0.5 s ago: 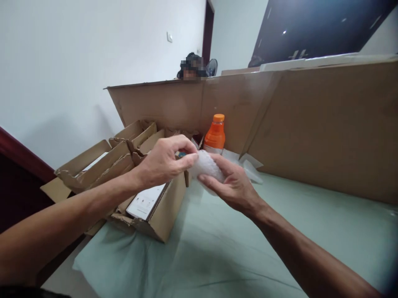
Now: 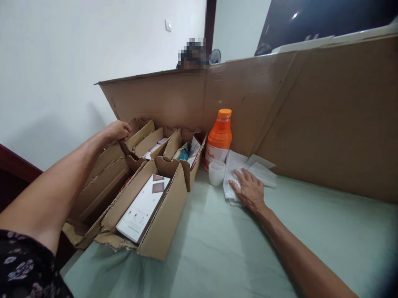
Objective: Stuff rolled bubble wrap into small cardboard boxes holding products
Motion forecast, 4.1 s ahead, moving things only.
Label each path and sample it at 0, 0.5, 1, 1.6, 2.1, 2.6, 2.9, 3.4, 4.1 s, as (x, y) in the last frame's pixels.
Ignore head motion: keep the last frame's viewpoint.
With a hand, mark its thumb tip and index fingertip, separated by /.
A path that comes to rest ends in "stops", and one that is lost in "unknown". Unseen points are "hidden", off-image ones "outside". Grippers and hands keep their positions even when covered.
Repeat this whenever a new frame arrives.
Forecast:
long bubble wrap strip: (238, 172) (238, 174) (237, 185) stops
small bubble wrap sheet: hidden hidden (132, 107) (298, 167) (263, 172) (272, 173) stops
curled bubble wrap piece: (216, 173) (216, 173) (216, 173) (216, 173) (216, 173) (219, 176) (216, 172) (252, 150) (246, 161)
left hand: (131, 133)/(130, 134) (145, 138)/(140, 139) (129, 119)/(126, 119) (268, 157)/(264, 154) (250, 184)/(249, 174) (219, 187)/(220, 172) (217, 179)/(217, 180) (254, 154)/(250, 150) (240, 235)/(242, 220)
right hand: (232, 179)/(235, 171) (234, 182)/(236, 172) (235, 183)/(239, 170) (274, 195)/(279, 183) (270, 194)/(276, 184) (270, 193)/(273, 184) (271, 194)/(275, 184) stops

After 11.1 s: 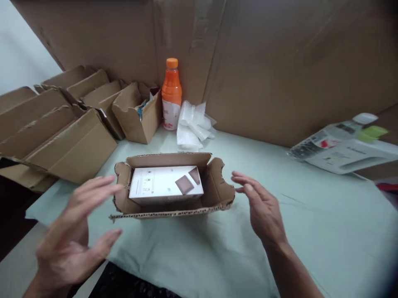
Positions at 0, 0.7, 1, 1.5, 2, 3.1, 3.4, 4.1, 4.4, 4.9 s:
cardboard box with white product carton: (173, 189) (151, 163) (148, 164) (148, 165) (144, 164) (183, 149) stops
long bubble wrap strip: (190, 135) (190, 135) (190, 135) (190, 135) (190, 135) (231, 146) (241, 149) (228, 218) (219, 218) (222, 225)
small bubble wrap sheet: (202, 126) (202, 126) (202, 126) (223, 125) (258, 181) stops
left hand: (121, 217)/(119, 191) (140, 185)/(128, 176) (142, 186)/(135, 180) (143, 186)/(135, 180) (142, 186)/(136, 179) (170, 170)/(162, 164) (169, 170)/(163, 163) (164, 188)/(161, 170) (187, 247)/(206, 237) (195, 268)/(214, 262)
right hand: (245, 184)/(234, 180) (198, 181)/(190, 175) (206, 144)/(203, 142) (235, 139)/(238, 131) (260, 193)/(256, 185) (231, 152)/(230, 152) (249, 152)/(247, 155) (228, 256)/(221, 256) outside (246, 170)/(240, 163)

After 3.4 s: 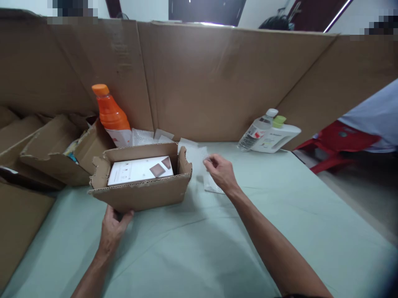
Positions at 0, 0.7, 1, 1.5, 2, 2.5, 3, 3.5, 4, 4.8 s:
long bubble wrap strip: (198, 160) (205, 247) (197, 247) (202, 251) (199, 248) (198, 263) (195, 251) (195, 253) (197, 266) (196, 254)
left hand: (132, 208)/(123, 201) (120, 249)/(110, 227) outside/(188, 283) outside outside/(199, 287) outside/(181, 281) outside/(180, 266) outside outside outside/(197, 291)
right hand: (204, 161)/(204, 164) outside outside (206, 183)/(200, 175) outside outside outside outside outside outside

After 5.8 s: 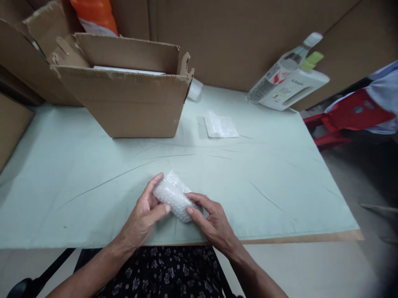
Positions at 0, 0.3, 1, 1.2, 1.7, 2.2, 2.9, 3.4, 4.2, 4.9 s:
cardboard box with white product carton: (127, 89) (127, 89) (127, 89) (127, 89) (127, 89) (127, 89) (127, 89) (127, 89) (167, 92) (150, 124)
long bubble wrap strip: (175, 197) (178, 200) (212, 102) (193, 57) (185, 81) (183, 87) (180, 95) (180, 95) (204, 97) (195, 143)
small bubble wrap sheet: (220, 126) (220, 126) (220, 126) (220, 126) (220, 126) (220, 126) (214, 121) (196, 69) (192, 80) (188, 88)
left hand: (170, 202)/(163, 175) (172, 202)/(170, 180) (146, 164)/(148, 157) (149, 165)/(152, 162) (148, 169)/(154, 167) (148, 168)/(154, 166) (149, 166)/(153, 164) (134, 159)/(138, 160) (140, 131)/(133, 119) (118, 161)/(109, 146)
right hand: (190, 206)/(184, 197) (194, 203)/(192, 182) (228, 79)/(228, 64) (193, 5)/(193, 21) (173, 54)/(174, 55) (164, 75)/(167, 78) (215, 126)/(215, 123) (190, 64)/(191, 56) (202, 131)/(202, 117) (192, 187)/(208, 149)

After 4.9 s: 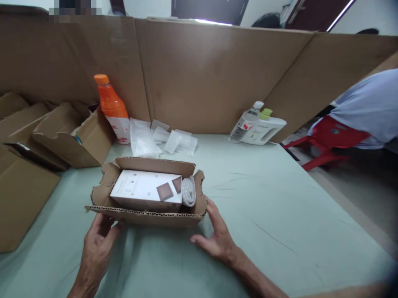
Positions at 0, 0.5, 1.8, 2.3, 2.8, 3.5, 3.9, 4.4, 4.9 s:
cardboard box with white product carton: (149, 194) (172, 194) hidden (301, 152) stops
cardboard box with snack packets: (75, 136) (75, 136) (75, 136) (75, 136) (75, 136) (83, 136) (71, 201) (80, 204) (136, 202)
long bubble wrap strip: (188, 191) (198, 196) hidden hidden hidden hidden hidden hidden hidden
left hand: (124, 218)/(117, 203) (139, 211)/(134, 198) (192, 223)/(198, 216) (195, 224)/(202, 217) (144, 204)/(150, 194) (77, 141)/(77, 129) outside outside/(24, 234) (83, 235)/(90, 222)
right hand: (190, 238)/(198, 199) (202, 241)/(213, 185) unknown

